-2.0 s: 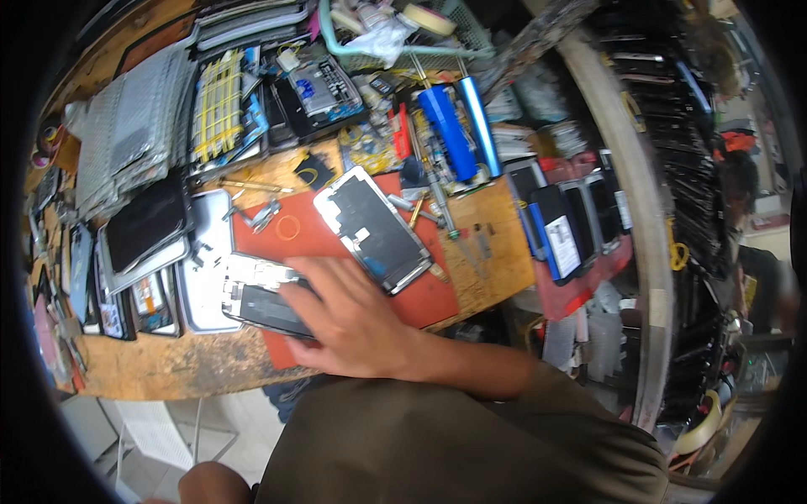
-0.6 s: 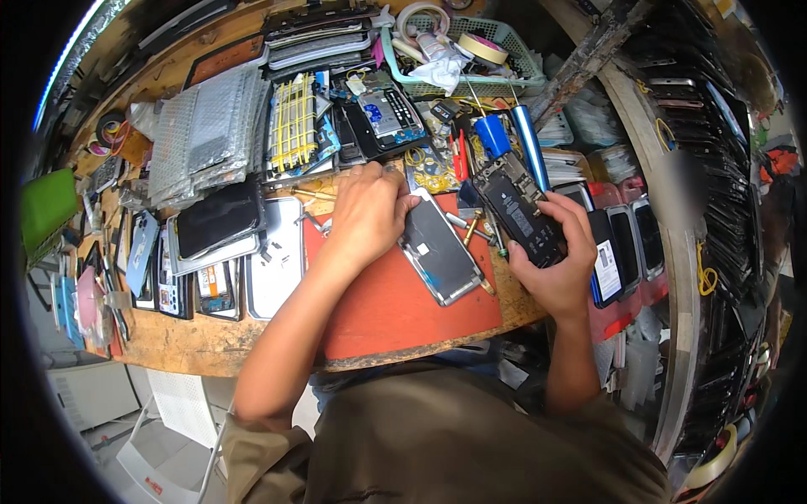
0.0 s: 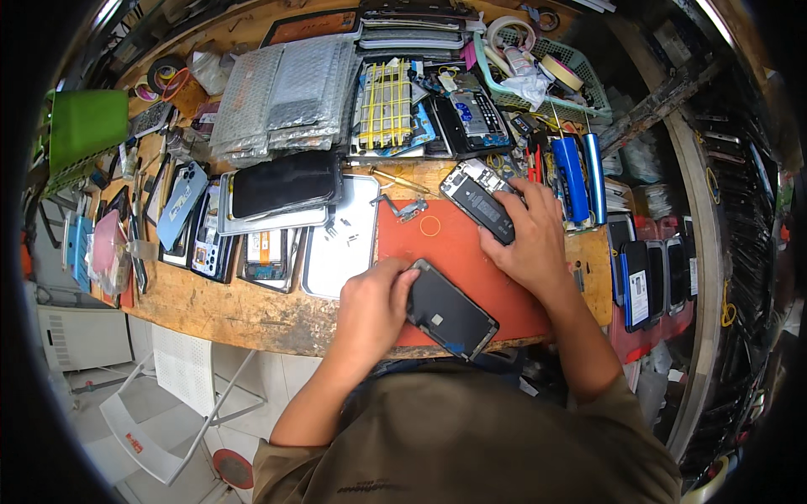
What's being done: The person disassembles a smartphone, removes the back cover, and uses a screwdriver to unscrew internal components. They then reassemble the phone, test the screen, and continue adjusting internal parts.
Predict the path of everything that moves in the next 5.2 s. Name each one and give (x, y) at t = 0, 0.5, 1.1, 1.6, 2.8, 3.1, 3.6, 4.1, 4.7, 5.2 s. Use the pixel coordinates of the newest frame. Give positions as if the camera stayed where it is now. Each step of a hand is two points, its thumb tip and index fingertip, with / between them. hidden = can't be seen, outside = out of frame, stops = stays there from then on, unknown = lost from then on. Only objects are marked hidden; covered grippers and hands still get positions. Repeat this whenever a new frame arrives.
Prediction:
earpiece speaker flex cable: (407, 208) (416, 213) (429, 287) (414, 291) hidden hidden hidden hidden hidden hidden
gold precision screwdriver: (538, 242) (538, 242) (538, 242) (538, 242) (524, 262) (536, 258) (517, 243) (372, 245) (376, 272) (383, 271)
left hand: (412, 273)/(405, 271) (348, 301)/(346, 294) (417, 305)/(416, 293) (377, 292)/(375, 290) (408, 288)/(404, 281) (411, 286)/(413, 273) (408, 296)/(414, 278) (317, 303)/(311, 297) (324, 305)/(319, 300) (350, 309)/(341, 308)
right hand: (486, 227)/(498, 193) (434, 220)/(427, 200) (445, 295)/(440, 274) (434, 265)/(432, 256) (534, 262)/(549, 236) (535, 257)/(557, 224) (507, 244)/(510, 226) (374, 250)/(369, 225) (381, 278)/(372, 264) (383, 275)/(376, 260)

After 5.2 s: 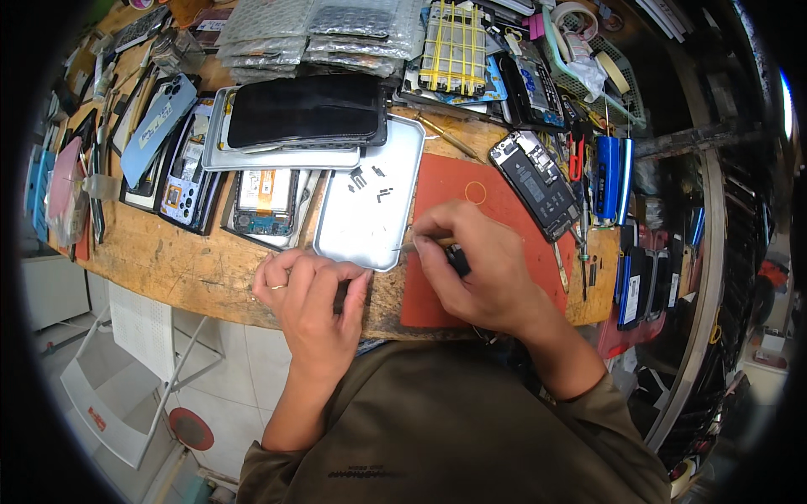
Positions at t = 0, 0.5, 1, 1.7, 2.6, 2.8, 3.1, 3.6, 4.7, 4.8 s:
gold precision screwdriver: (435, 242) (435, 262) (438, 272) (441, 276) (507, 241) (502, 237) (492, 240) hidden hidden hidden
left hand: (362, 278)/(355, 276) (376, 281)/(377, 275) (379, 290)/(381, 283) (382, 292)/(382, 286) (408, 299)/(415, 285) (448, 300)/(454, 288) (446, 302)/(448, 290) (444, 300)/(449, 290) (448, 299)/(459, 272) (449, 295)/(458, 272)
right hand: (424, 244)/(425, 226) (429, 261)/(433, 241) (432, 272)/(438, 252) (432, 273)/(439, 258) (492, 243)/(494, 222) (488, 243)/(489, 220) (478, 245)/(476, 223) (478, 243)/(474, 222) (471, 272)/(459, 240) (471, 269)/(461, 236)

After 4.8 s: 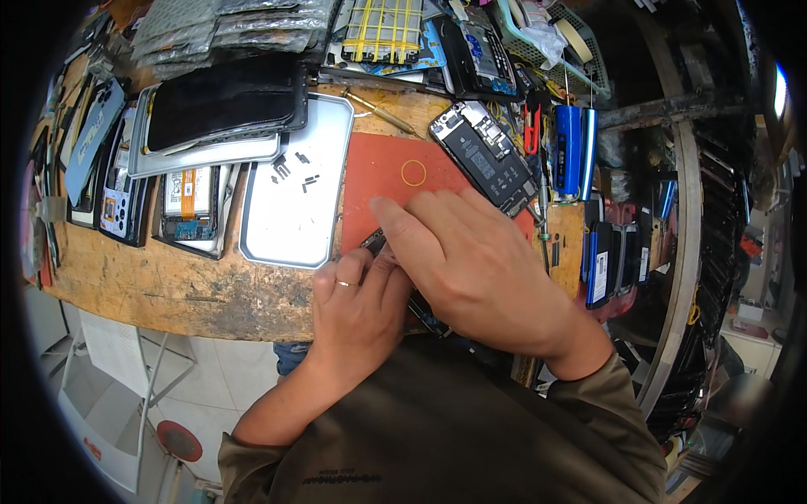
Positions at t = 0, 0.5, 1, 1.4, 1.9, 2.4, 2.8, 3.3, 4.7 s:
gold precision screwdriver: hidden hidden hidden hidden (324, 248) (374, 299) (400, 297) (402, 295) (435, 284)
left hand: (396, 287)/(403, 261) (399, 284)/(400, 272) (398, 286)/(402, 273) (291, 273)/(291, 255) (302, 271)/(298, 248) (327, 284)/(323, 278) (333, 285)/(328, 280) (334, 287)/(328, 282) (346, 284)/(341, 267)
right hand: (411, 260)/(395, 225) (418, 243)/(389, 200) (409, 233)/(379, 190) (389, 224)/(369, 192) (357, 237)/(342, 199) (382, 267)/(370, 230) (385, 271)/(380, 234) (384, 273)/(378, 236) (409, 260)/(402, 219)

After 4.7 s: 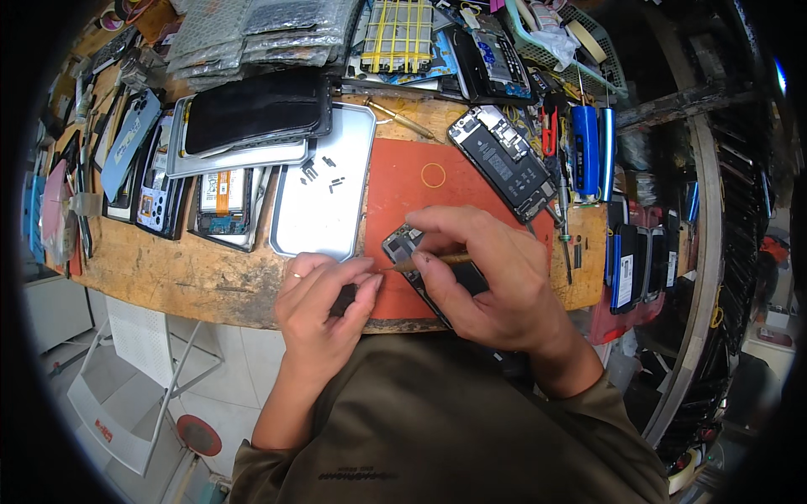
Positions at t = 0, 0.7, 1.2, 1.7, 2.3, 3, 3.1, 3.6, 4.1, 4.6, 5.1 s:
gold precision screwdriver: (431, 262) (445, 255) hidden hidden hidden (558, 218) (571, 244) stops
gold precision screwdriver: (401, 120) (401, 120) (401, 120) (401, 120) (401, 120) (401, 120) (401, 120) (401, 120) (401, 120) (451, 111) (483, 218)
left hand: (369, 281)/(364, 263) (372, 279)/(371, 260) (391, 261)/(415, 226) (389, 262)/(414, 227) (375, 259)/(395, 221) (397, 255)/(413, 234) (479, 279)/(507, 254) (596, 343)/(617, 328) (424, 254)/(433, 242) (371, 254)/(367, 228) (408, 235)/(408, 199)
right hand: (425, 253)/(415, 213) (436, 245)/(426, 205) (456, 210)/(448, 172) (448, 216)/(426, 190) (443, 220)/(421, 175) (553, 204)/(564, 192) (510, 173)/(519, 165) (375, 143)/(383, 138) (463, 179)/(472, 161) (457, 149)/(463, 119) (465, 221)/(477, 185)

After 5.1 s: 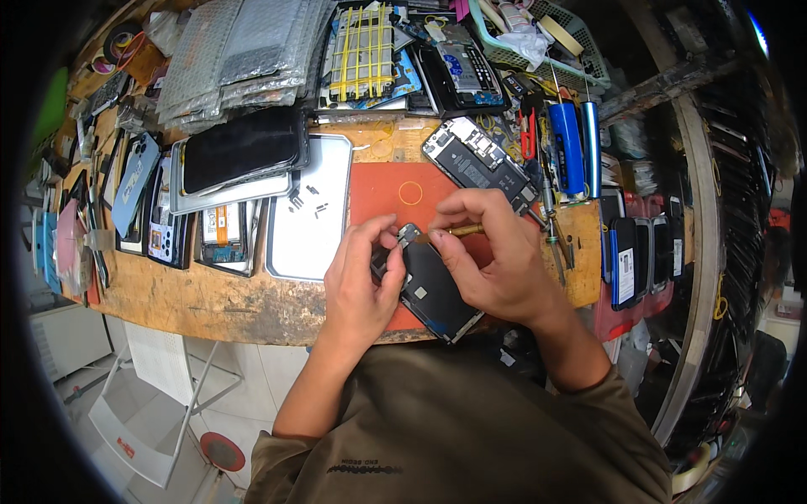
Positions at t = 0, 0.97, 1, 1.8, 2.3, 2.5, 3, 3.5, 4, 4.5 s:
gold precision screwdriver: (454, 232) (458, 229) (458, 230) (458, 224) (463, 222) (460, 221) hidden hidden hidden (572, 197)
left hand: (395, 251)/(389, 218) (395, 256)/(386, 220) (394, 257)/(385, 220) (393, 253)/(384, 215) (403, 256)/(386, 210) (403, 254)/(387, 207) (399, 252)/(386, 203) (401, 252)/(392, 203) (402, 250)/(391, 205) (379, 157)/(377, 134)
right hand: (440, 235)/(446, 201) (437, 231)/(445, 202) (437, 232)/(445, 203) (438, 228)/(445, 196) (446, 224)/(454, 193) (448, 220)/(452, 192) (426, 234)/(409, 213) (446, 234)/(435, 219) (441, 234)/(417, 199) (550, 199)/(568, 151)

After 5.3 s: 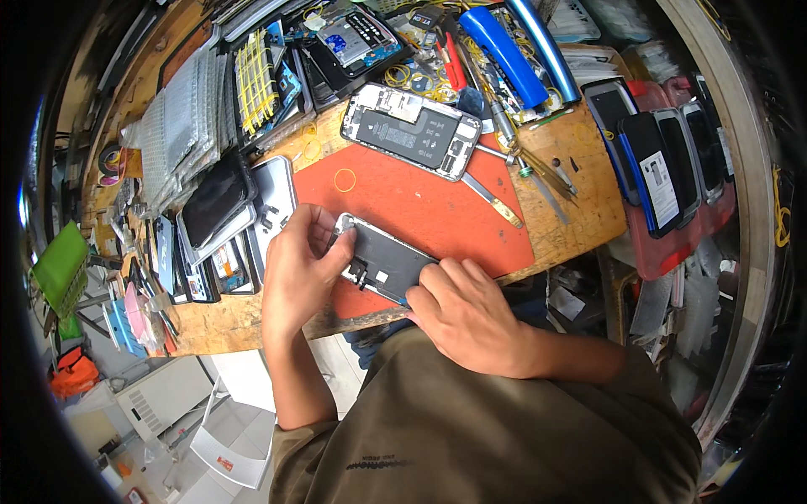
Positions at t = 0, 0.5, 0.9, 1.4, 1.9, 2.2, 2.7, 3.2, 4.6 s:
open phone body with battery: (411, 131) (411, 131) (411, 131) (417, 148) (407, 271) (386, 285) stops
phone screen assembly: (385, 262) (384, 273) (396, 271) (512, 193) (465, 191) (381, 248) (387, 236) (392, 238) (378, 255)
left hand: (347, 238)/(333, 235) (347, 246)/(340, 240) (347, 240)/(343, 229) (382, 170)/(434, 105) (392, 313)/(385, 251) (339, 317)/(334, 309) (366, 277)/(346, 259) (369, 281)/(356, 274) (361, 303)/(356, 291)
right hand: (429, 312)/(432, 310) (430, 316)/(433, 314) (548, 222)/(564, 181) (545, 220)/(529, 206) (514, 207)/(511, 190) (440, 239)/(428, 228) (439, 233)/(438, 209) (441, 232)/(438, 211) (433, 246)/(422, 239)

